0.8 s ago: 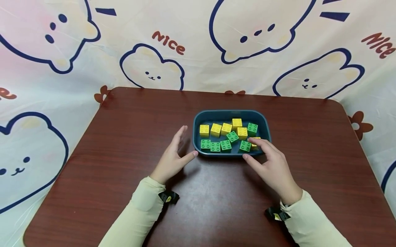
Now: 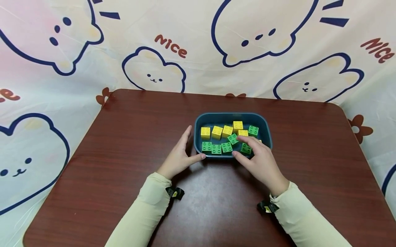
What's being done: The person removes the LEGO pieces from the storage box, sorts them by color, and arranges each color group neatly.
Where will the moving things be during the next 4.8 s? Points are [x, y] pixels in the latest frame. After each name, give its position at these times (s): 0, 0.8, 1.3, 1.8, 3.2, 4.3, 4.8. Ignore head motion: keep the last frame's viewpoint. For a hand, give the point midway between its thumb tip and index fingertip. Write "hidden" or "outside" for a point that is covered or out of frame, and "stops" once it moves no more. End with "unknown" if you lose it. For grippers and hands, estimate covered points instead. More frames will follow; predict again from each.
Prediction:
yellow LEGO brick: [205, 132] [205, 132] [205, 132] [205, 132] [205, 133] [214, 136] [215, 151]
right hand: [231, 145] [218, 139] [209, 135] [203, 131] [202, 132] [212, 137] [214, 152]

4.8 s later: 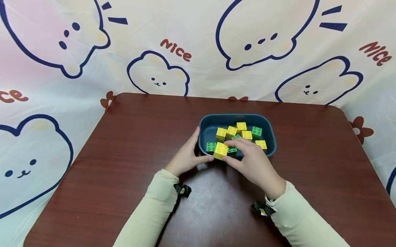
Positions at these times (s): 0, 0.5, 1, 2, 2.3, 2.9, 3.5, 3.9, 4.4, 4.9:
yellow LEGO brick: [220, 151] [221, 166] [219, 169] [215, 176] stops
right hand: [219, 152] [218, 167] [217, 171] [212, 177] [212, 178] [212, 178] [213, 176] [214, 175] [216, 172] [217, 166]

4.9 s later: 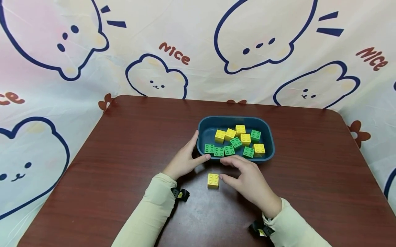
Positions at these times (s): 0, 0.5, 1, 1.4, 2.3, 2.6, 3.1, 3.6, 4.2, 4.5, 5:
right hand: [215, 169] [218, 162] [220, 151] [219, 145] [219, 139] [218, 138] [216, 139] stops

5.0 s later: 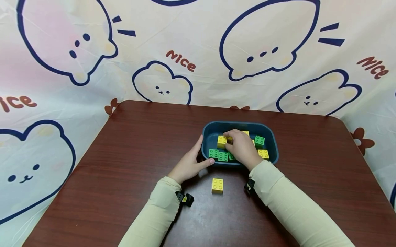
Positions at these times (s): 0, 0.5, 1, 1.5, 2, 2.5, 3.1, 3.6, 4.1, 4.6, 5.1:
yellow LEGO brick: [222, 142] [222, 142] [225, 143] [230, 151] [232, 167] [233, 179] [230, 186] stops
right hand: [220, 140] [219, 141] [223, 142] [230, 151] [232, 167] [233, 179] [228, 186] [227, 187] [226, 187] [228, 183] [232, 171]

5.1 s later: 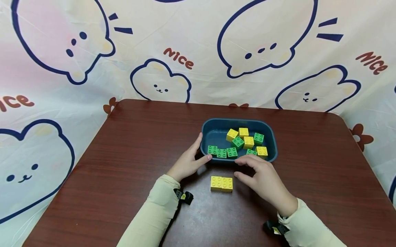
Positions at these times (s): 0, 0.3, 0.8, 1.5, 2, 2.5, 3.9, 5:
right hand: [230, 169] [232, 163] [232, 153] [229, 145] [228, 141] [228, 138] [226, 135] [226, 134]

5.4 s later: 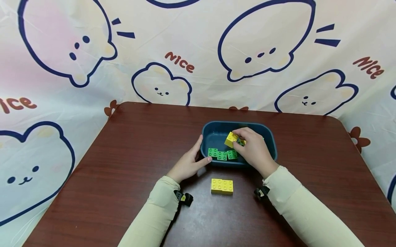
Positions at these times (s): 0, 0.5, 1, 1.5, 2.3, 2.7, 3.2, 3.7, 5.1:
yellow LEGO brick: [231, 139] [235, 144] [239, 152] [241, 164] [242, 182] [240, 186] stops
right hand: [228, 138] [233, 143] [237, 151] [240, 163] [239, 181] [237, 185] [236, 187] [236, 187] [240, 174]

